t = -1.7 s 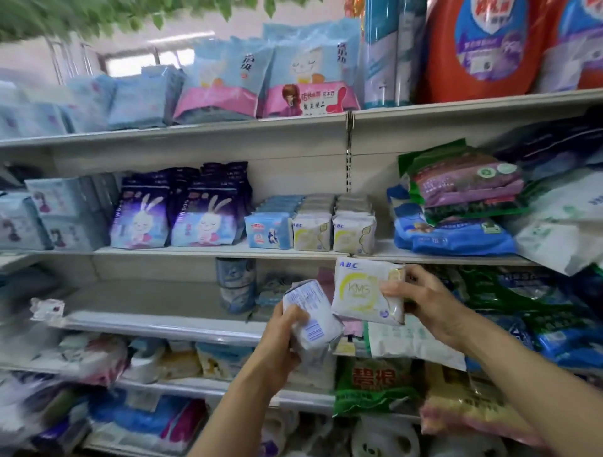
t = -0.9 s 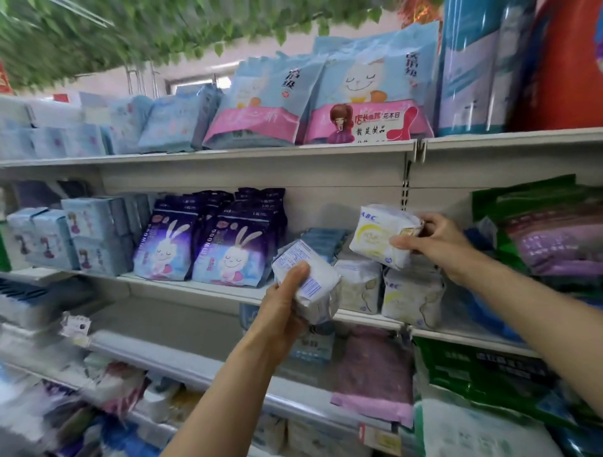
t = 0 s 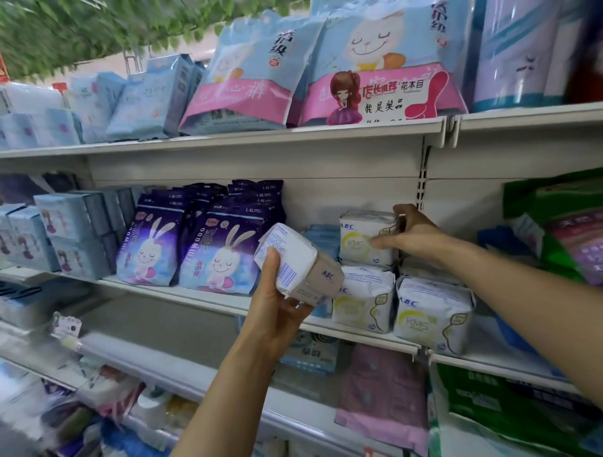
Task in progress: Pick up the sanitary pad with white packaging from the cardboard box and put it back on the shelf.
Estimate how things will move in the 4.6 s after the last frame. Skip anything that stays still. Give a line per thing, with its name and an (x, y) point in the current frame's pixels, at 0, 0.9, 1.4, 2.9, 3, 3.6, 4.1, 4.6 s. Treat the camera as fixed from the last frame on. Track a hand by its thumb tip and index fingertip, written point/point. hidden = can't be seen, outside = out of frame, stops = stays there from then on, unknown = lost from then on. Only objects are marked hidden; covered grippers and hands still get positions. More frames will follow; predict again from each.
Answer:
white and yellow ABC sanitary pad pack: (367, 238) (354, 257) (354, 257) (368, 240) (368, 239) (364, 242) (364, 242) hidden
white and yellow ABC sanitary pad pack: (299, 265) (307, 333) (342, 319) (431, 245) stops
left hand: (277, 253)/(297, 249) (279, 301)/(325, 306) (335, 331)/(345, 316) (366, 236)/(359, 214) (366, 236)/(360, 213) (322, 245)/(323, 235) (421, 366)/(425, 355) outside
right hand: (369, 243)/(391, 210) (309, 320)/(294, 303) (330, 305)/(345, 263) (437, 252)/(435, 216) (437, 251)/(434, 215) (450, 230)/(460, 200) (532, 367)/(530, 377) unknown

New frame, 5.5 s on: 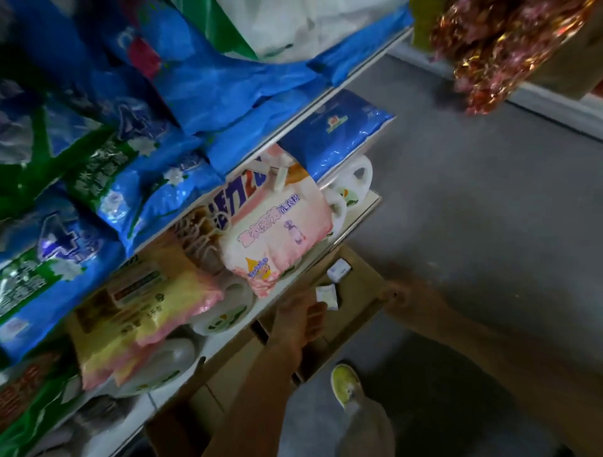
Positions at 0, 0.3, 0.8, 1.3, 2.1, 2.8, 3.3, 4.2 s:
white and yellow ABC sanitary pad pack: (338, 270) (338, 270) (338, 270) (334, 276) (348, 286) (386, 263) (430, 241) hidden
white and yellow ABC sanitary pad pack: (327, 297) (327, 297) (327, 297) (326, 291) (326, 304) (343, 279) (346, 293) hidden
left hand: (314, 294)/(322, 300) (330, 282)/(334, 284) (338, 302)/(325, 300) (339, 293)/(310, 288) (333, 298)/(313, 304) (358, 279)/(331, 270) (371, 298)/(331, 284) unknown
right hand: (377, 304)/(378, 302) (365, 286)/(363, 275) (355, 288)/(347, 272) (338, 275)/(337, 270) (346, 293)/(352, 279) (386, 262)/(382, 257) (454, 245)/(415, 231) unknown

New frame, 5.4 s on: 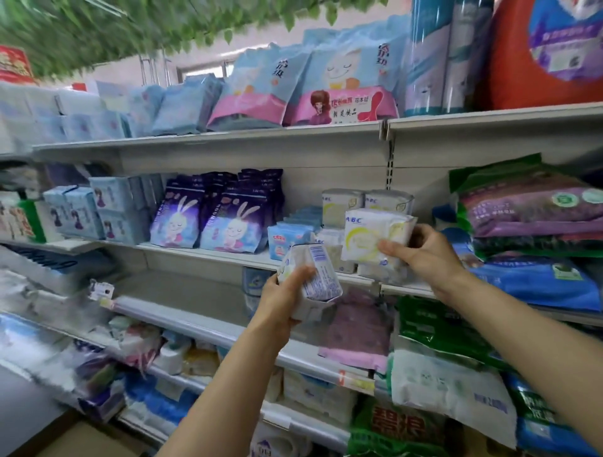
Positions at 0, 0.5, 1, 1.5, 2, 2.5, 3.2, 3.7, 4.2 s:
white and yellow ABC sanitary pad pack: (377, 237) (341, 212) (334, 214) (340, 215) (324, 211) (324, 211) (324, 211) (324, 211) (329, 212)
white and yellow ABC sanitary pad pack: (311, 278) (293, 252) (285, 242) (294, 243) (291, 246) (292, 244) (280, 257) (317, 257) (397, 216)
left hand: (318, 271)/(309, 271) (294, 244)/(292, 248) (286, 235)/(289, 238) (291, 237)/(298, 237) (302, 246)/(277, 233) (289, 263)/(265, 232) (264, 266)/(264, 261) (302, 265)/(302, 259) (328, 215)/(303, 197)
right hand: (378, 244)/(392, 231) (339, 216)/(356, 203) (329, 219)/(348, 205) (336, 223)/(362, 206) (314, 200)/(317, 213) (293, 241)/(306, 230) (278, 253)/(291, 249) (320, 258)/(331, 248) (392, 221)/(410, 209)

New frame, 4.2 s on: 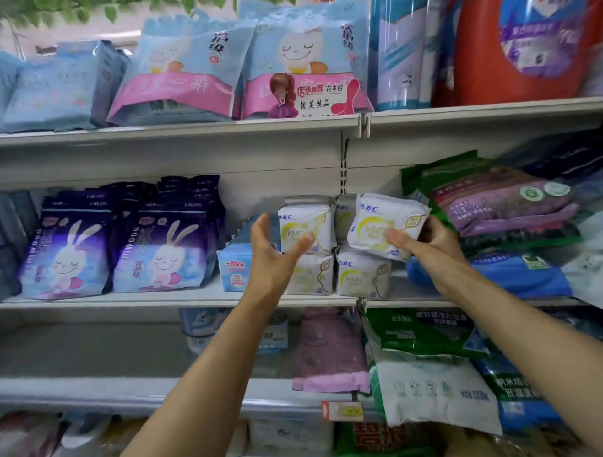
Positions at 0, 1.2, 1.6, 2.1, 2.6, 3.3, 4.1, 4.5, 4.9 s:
white and yellow ABC sanitary pad pack: (387, 226) (361, 233) (363, 232) (363, 231) (361, 230) (363, 231) (369, 230) stops
left hand: (311, 234)/(269, 212) (314, 204)/(281, 188) (317, 208)/(272, 193) (321, 285)/(290, 205) (321, 282)/(292, 205) (327, 273)/(280, 201) (270, 285)/(229, 245) (252, 286)/(209, 247) (239, 267)/(215, 240)
right hand: (387, 234)/(398, 217) (392, 187)/(386, 198) (369, 231)/(395, 214) (351, 245)/(381, 215) (351, 247)/(367, 225) (354, 255)/(382, 214) (398, 243)/(408, 223) (332, 269)/(332, 247) (256, 296)/(252, 267)

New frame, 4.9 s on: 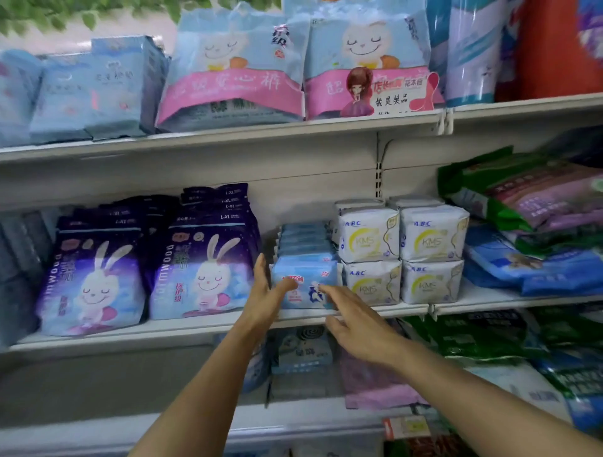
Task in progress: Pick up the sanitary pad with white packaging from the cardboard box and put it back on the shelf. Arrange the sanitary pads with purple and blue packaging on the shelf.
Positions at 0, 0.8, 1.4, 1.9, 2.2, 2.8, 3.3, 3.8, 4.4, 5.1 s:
purple and blue rabbit pad pouch: (204, 269) (204, 269) (204, 269) (204, 269) (204, 269) (202, 249) (203, 248) (211, 247) (212, 238) (209, 241)
left hand: (299, 281)/(264, 252) (297, 261)/(275, 245) (247, 293)/(234, 272) (189, 349)/(183, 325) (165, 345)/(167, 323) (191, 298)/(197, 276) (195, 301)/(202, 276) (197, 261)/(197, 274) (202, 261)/(205, 262) (194, 263)/(201, 262)
right hand: (326, 311)/(315, 280) (316, 302)/(316, 269) (313, 319)/(307, 297) (280, 342)/(270, 326) (242, 339)/(233, 325) (213, 299)/(207, 284) (211, 285)/(203, 276) (200, 231)/(233, 186) (210, 224)/(248, 195) (225, 226)/(245, 218)

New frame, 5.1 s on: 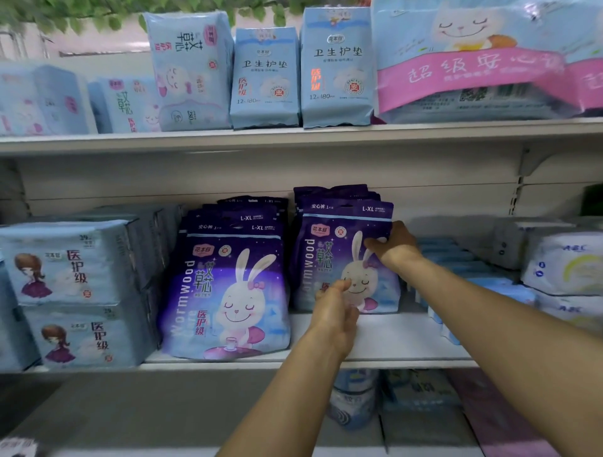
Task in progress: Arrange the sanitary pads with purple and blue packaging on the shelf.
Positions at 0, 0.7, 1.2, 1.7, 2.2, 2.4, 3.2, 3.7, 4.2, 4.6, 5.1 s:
purple and blue rabbit pad pouch: (227, 292) (232, 290) (234, 276) (242, 265) (244, 267) (242, 266) stops
left hand: (353, 284)/(348, 281) (224, 326)/(217, 317) (209, 286)/(213, 290) (219, 280)/(201, 283) (239, 297)/(174, 269) (247, 302)/(179, 259) (226, 201)/(209, 194) (233, 212)/(202, 187) (270, 302)/(211, 248) (274, 304)/(214, 248) (278, 303)/(215, 244)
right hand: (362, 240)/(379, 231) (288, 277)/(299, 228) (241, 277)/(266, 216) (229, 242)/(231, 206) (229, 236)/(241, 176) (231, 244)/(264, 176) (221, 323)/(211, 292) (232, 316)/(222, 290) (315, 266)/(330, 224) (340, 274)/(375, 236) (345, 289)/(386, 229)

